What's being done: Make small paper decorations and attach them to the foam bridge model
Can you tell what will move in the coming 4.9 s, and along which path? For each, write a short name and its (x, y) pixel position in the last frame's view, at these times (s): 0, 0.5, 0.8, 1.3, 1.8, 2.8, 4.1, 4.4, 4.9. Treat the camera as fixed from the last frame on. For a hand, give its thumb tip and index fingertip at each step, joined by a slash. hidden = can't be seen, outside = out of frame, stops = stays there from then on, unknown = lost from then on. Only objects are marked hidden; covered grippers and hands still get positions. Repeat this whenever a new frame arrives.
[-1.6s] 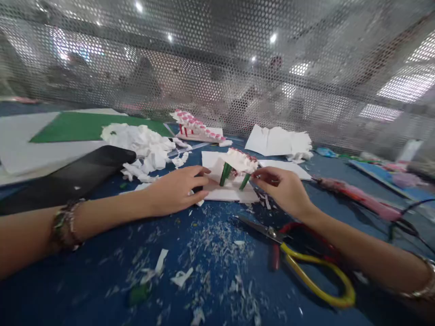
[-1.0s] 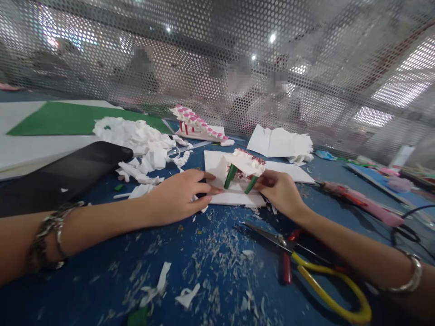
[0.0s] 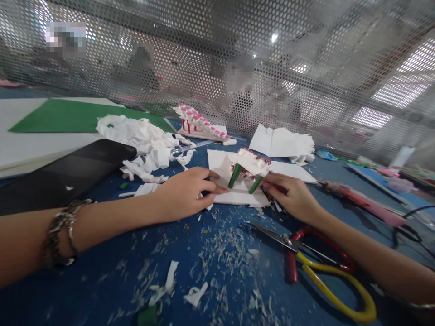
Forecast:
left hand: (215, 194)/(224, 195) (214, 194)/(225, 195) (215, 194)/(224, 195) (215, 194)/(224, 195) (214, 194)/(225, 195) (214, 194)/(222, 195) (215, 194)/(221, 196) (214, 195)/(220, 196) (226, 192)/(221, 195)
right hand: (264, 185)/(255, 184) (262, 187)/(251, 192) (267, 187)/(253, 187) (264, 188)/(252, 193) (263, 188)/(248, 192) (264, 187)/(248, 190) (259, 199)/(248, 199) (273, 191)/(268, 195) (414, 191)/(414, 204)

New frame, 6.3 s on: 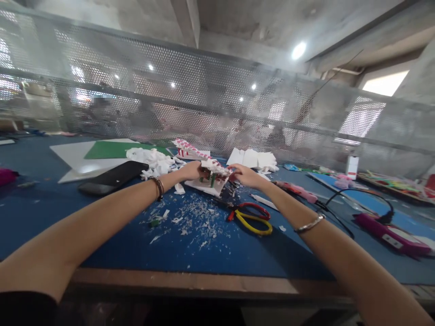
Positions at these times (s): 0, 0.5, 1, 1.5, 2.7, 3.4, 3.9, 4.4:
white foam bridge model with green pillars and red flowers: (211, 177) (214, 171) (216, 172) (215, 172) (218, 162) (204, 180) (204, 187) (204, 187)
right hand: (236, 177)/(226, 171) (246, 172)/(242, 172) (249, 175)/(246, 176) (245, 178)/(242, 176) (243, 179)/(244, 169) (241, 176)/(236, 176) (235, 174)/(226, 190) (229, 186)/(229, 189)

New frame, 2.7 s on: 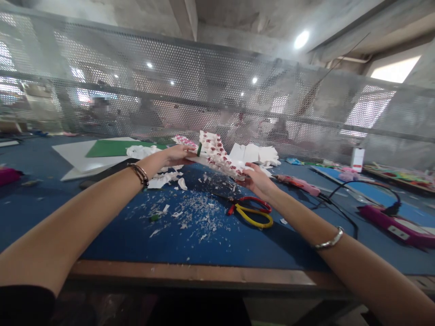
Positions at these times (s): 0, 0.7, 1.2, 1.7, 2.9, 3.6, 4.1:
white foam bridge model with green pillars and red flowers: (217, 157) (203, 174) (203, 181) stops
right hand: (242, 173)/(244, 163) (240, 170)/(235, 170) (233, 167)/(224, 183) (228, 180)/(228, 183) (229, 177)/(225, 178) (227, 180)/(224, 181) (228, 181)/(226, 182)

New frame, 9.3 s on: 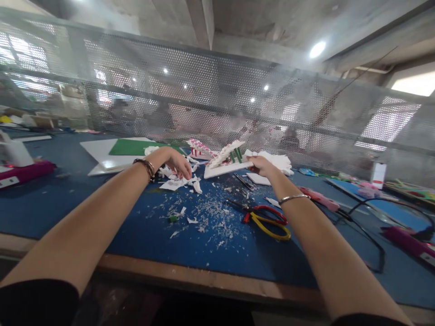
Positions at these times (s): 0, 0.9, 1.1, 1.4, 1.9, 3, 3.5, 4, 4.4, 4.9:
white foam bridge model with green pillars and red flowers: (228, 160) (227, 170) (227, 172) (225, 168) stops
crumpled white tissue strip: (197, 187) (197, 187) (205, 178) (221, 180) (227, 188) (228, 196) (226, 188) (225, 196) (222, 187) (224, 183)
left hand: (187, 181)/(188, 181) (195, 189)/(199, 190) (204, 185)/(208, 180) (219, 190)/(219, 184) (222, 184)/(220, 183) (232, 197)/(227, 201) (215, 175)/(213, 175) (203, 189)/(208, 183) (207, 172)/(204, 167) (199, 179)/(207, 179)

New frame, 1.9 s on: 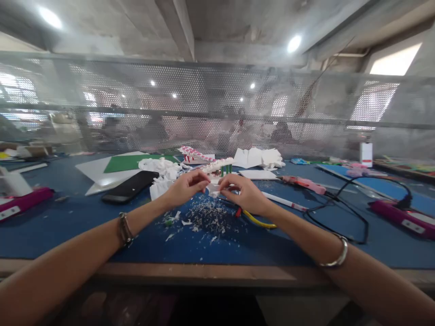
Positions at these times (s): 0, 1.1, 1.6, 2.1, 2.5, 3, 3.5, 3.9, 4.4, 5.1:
crumpled white tissue strip: (214, 187) (215, 194) (213, 187) (213, 194) (209, 187) (212, 182) (210, 175) (165, 163) (165, 187) (180, 168)
left hand: (208, 183)/(207, 184) (217, 194)/(215, 199) (201, 177)/(200, 177) (191, 191)/(194, 185) (193, 175)/(190, 170) (188, 183)/(197, 181) (189, 170)/(190, 171) (163, 148)/(162, 149) (160, 196)/(172, 187) (173, 166)/(182, 161)
right hand: (222, 191)/(220, 193) (216, 197)/(216, 199) (217, 195)/(218, 194) (218, 197)/(222, 201) (220, 197)/(226, 203) (228, 184)/(233, 190) (233, 178)/(230, 182) (232, 184)/(227, 189) (230, 190)/(226, 196) (260, 142)/(259, 151)

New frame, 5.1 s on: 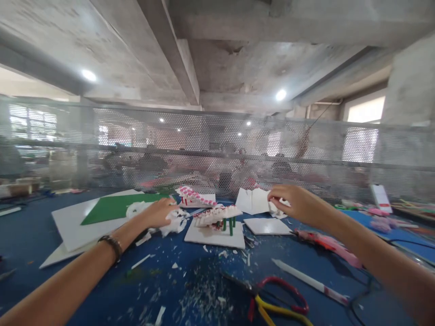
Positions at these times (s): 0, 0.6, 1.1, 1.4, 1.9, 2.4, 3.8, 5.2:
rectangular white tissue sheet: (252, 200) (252, 197) (250, 199) (254, 184) (251, 167) (233, 181) (205, 301) (206, 297)
left hand: (166, 220)/(178, 211) (162, 227)/(169, 222) (162, 228)/(169, 221) (162, 228)/(169, 220) (161, 226)/(171, 215) (205, 199)/(202, 177) outside outside
right hand: (270, 199)/(269, 208) (238, 208)/(238, 204) (239, 195)/(240, 192) (247, 174)/(248, 171) (255, 161)/(256, 159) (250, 172)/(245, 180) outside outside

